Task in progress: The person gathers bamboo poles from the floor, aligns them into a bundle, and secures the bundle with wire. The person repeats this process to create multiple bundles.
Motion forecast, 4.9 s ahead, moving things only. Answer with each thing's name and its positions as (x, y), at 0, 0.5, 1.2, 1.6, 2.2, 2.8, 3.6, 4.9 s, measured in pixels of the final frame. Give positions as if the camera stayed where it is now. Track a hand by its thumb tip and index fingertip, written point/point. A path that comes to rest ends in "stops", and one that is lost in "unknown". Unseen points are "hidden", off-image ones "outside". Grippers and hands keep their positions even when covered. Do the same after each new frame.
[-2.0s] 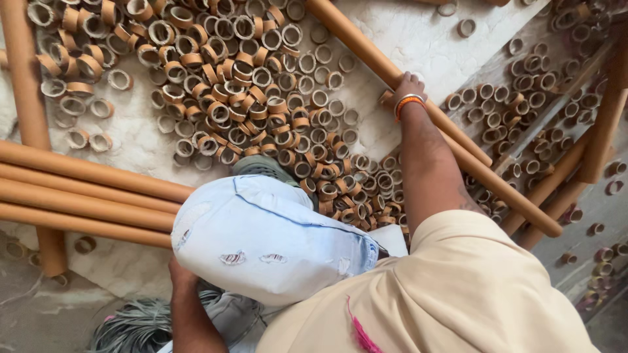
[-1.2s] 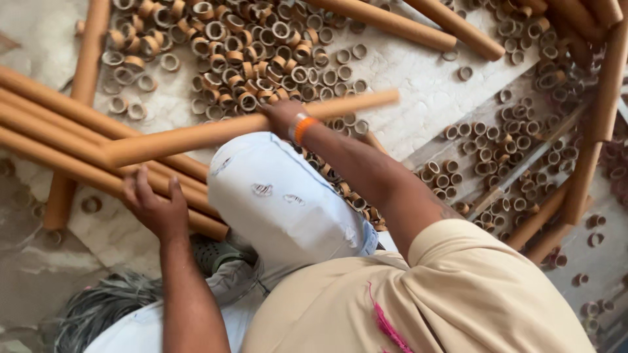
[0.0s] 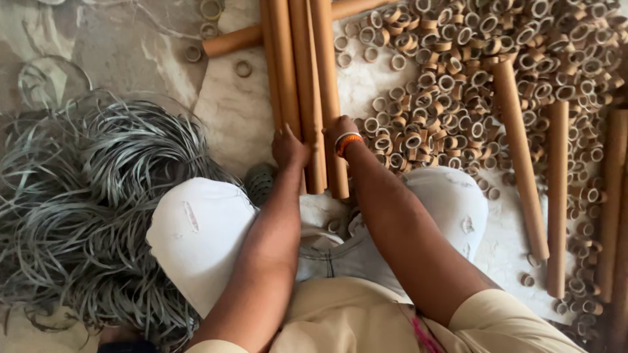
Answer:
bundle of brown tubes: (294, 78) (307, 89) (309, 74) (317, 53) (320, 51) (292, 70) (294, 61) (293, 81)
long brown tube: hidden hidden (517, 179) (492, 166) (454, 161) (407, 101) (279, 68) hidden
left hand: (312, 141)/(289, 122) (310, 146)/(289, 125) (326, 171)/(325, 158) (316, 180)/(317, 170) (326, 174)/(325, 164) (333, 132)/(326, 118) (300, 105)/(288, 107) (295, 128)/(287, 109)
right hand: (322, 129)/(334, 129) (329, 137)/(336, 128) (350, 59)/(358, 47) (453, 155)/(467, 155) (443, 191)/(456, 184) (395, 42)/(403, 34) (291, 102)/(294, 82) (446, 152)/(448, 151)

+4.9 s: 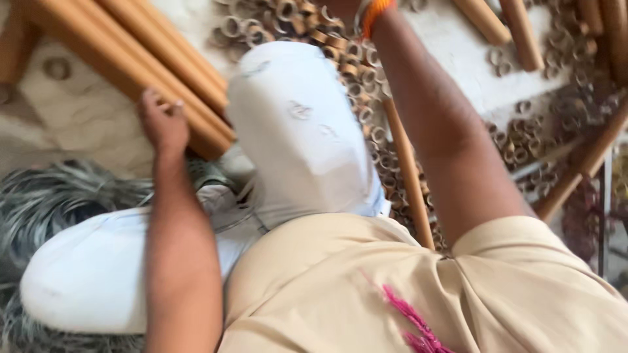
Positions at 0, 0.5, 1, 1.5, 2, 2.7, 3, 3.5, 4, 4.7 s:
bundle of brown tubes: (132, 54) (163, 50) (126, 30) (76, 94) (82, 91) (133, 50) (142, 58) (114, 30) outside (81, 11)
long brown tube: (409, 176) (410, 119) (397, 117) (106, 164) (92, 135) (120, 50) hidden hidden hidden hidden
long brown tube: (481, 18) (481, 18) (481, 18) (481, 18) (481, 18) (481, 18) (481, 18) (481, 18) outside outside
left hand: (181, 104)/(155, 89) (204, 110)/(188, 96) (200, 78)/(189, 65) (109, 85)/(154, 68) (121, 55)/(124, 47) (185, 93)/(150, 91) (190, 98)/(156, 94) (194, 106)/(156, 91) (189, 83)/(169, 68) (171, 54)/(164, 46)
right hand: (356, 20)/(358, 18) (395, 143)/(408, 134) (345, 64)/(363, 29) (201, 143)/(172, 145) (162, 105)/(160, 82) (186, 91)/(183, 51) (190, 95)/(185, 58) outside outside (246, 12)/outside

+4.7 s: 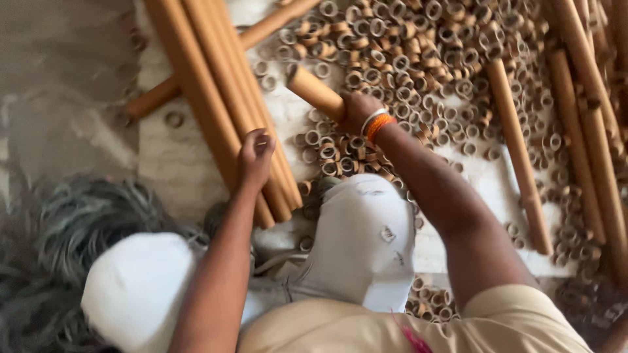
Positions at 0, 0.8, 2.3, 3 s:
bundle of brown tubes: (224, 93) (197, 123) (226, 125) (204, 150)
long brown tube: (334, 104) (200, 156) hidden hidden
left hand: (271, 139)/(267, 131) (254, 124)/(237, 116) (234, 122)/(220, 113) (151, 257)/(141, 256)
right hand: (337, 129)/(340, 109) (260, 191)/(270, 150) (261, 155)/(268, 141) (272, 146)/(275, 134)

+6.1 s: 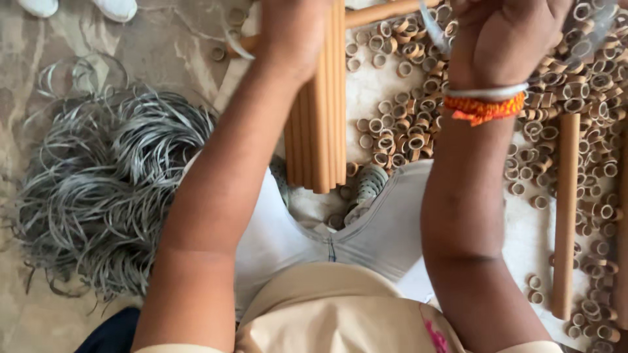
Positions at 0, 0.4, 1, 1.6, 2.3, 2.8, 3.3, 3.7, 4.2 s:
bundle of brown tubes: (319, 93) (319, 93) (311, 88) (324, 112) (370, 25) (322, 60) (312, 85) (325, 70) (329, 53)
thin gray binding strap: (432, 27) outside (313, 87) (326, 123) hidden hidden hidden hidden hidden

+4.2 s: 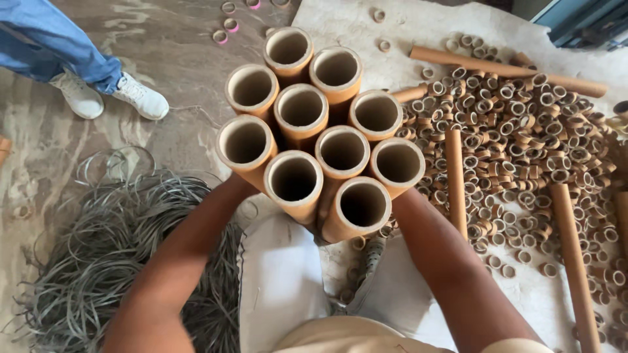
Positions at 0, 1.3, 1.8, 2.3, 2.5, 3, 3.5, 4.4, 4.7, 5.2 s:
bundle of brown tubes: (322, 152) (332, 127) (315, 117) (299, 104) (290, 108) (297, 110) (294, 115) (291, 121) (300, 119) (291, 116)
thin gray binding strap: hidden hidden (314, 180) (307, 167) (314, 167) (307, 165) (305, 168) (297, 171) (306, 162) (299, 159)
left hand: (274, 152)/(277, 149) (293, 189)/(273, 156) (284, 150)/(267, 135) (319, 173)/(285, 155) (315, 162)/(288, 161) (319, 199)/(318, 195) (328, 207)/(321, 206) (280, 159)/(282, 159) (281, 166)/(277, 172) (276, 148)/(275, 158)
right hand: (377, 145)/(368, 129) (334, 214)/(356, 178) (324, 178)/(338, 153) (324, 163)/(333, 149) (325, 166)/(328, 162) (310, 164)/(310, 175) (308, 164)/(311, 175) (308, 171)/(313, 172) (316, 165)/(319, 165) (320, 159)/(325, 161)

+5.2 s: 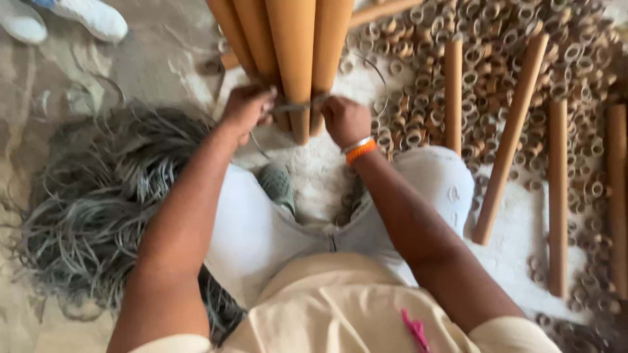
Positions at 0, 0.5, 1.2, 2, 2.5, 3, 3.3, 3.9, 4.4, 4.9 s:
bundle of brown tubes: (289, 54) (286, 48) (307, 31) (304, 32) (310, 35) (332, 40) (316, 44) (315, 42) (339, 47) (295, 53)
thin gray binding strap: (299, 106) (299, 111) (310, 114) (308, 112) (318, 111) (332, 136) (321, 142) (310, 132) (324, 145) (302, 110)
left hand: (272, 93)/(272, 105) (273, 96)/(274, 100) (291, 102)/(294, 101) (288, 99)/(292, 95) (310, 118)/(304, 110) (316, 137)/(315, 132) (306, 145)/(310, 137) (319, 147)/(321, 154) (334, 141)/(340, 149) (295, 130)/(294, 135)
right hand: (323, 106)/(329, 108) (314, 118)/(313, 113) (333, 108)/(333, 108) (328, 97)/(341, 84) (350, 103)/(342, 103) (370, 110)/(365, 118) (360, 124)/(360, 134) (337, 187)/(332, 188) (337, 211)/(328, 207) (325, 113)/(318, 116)

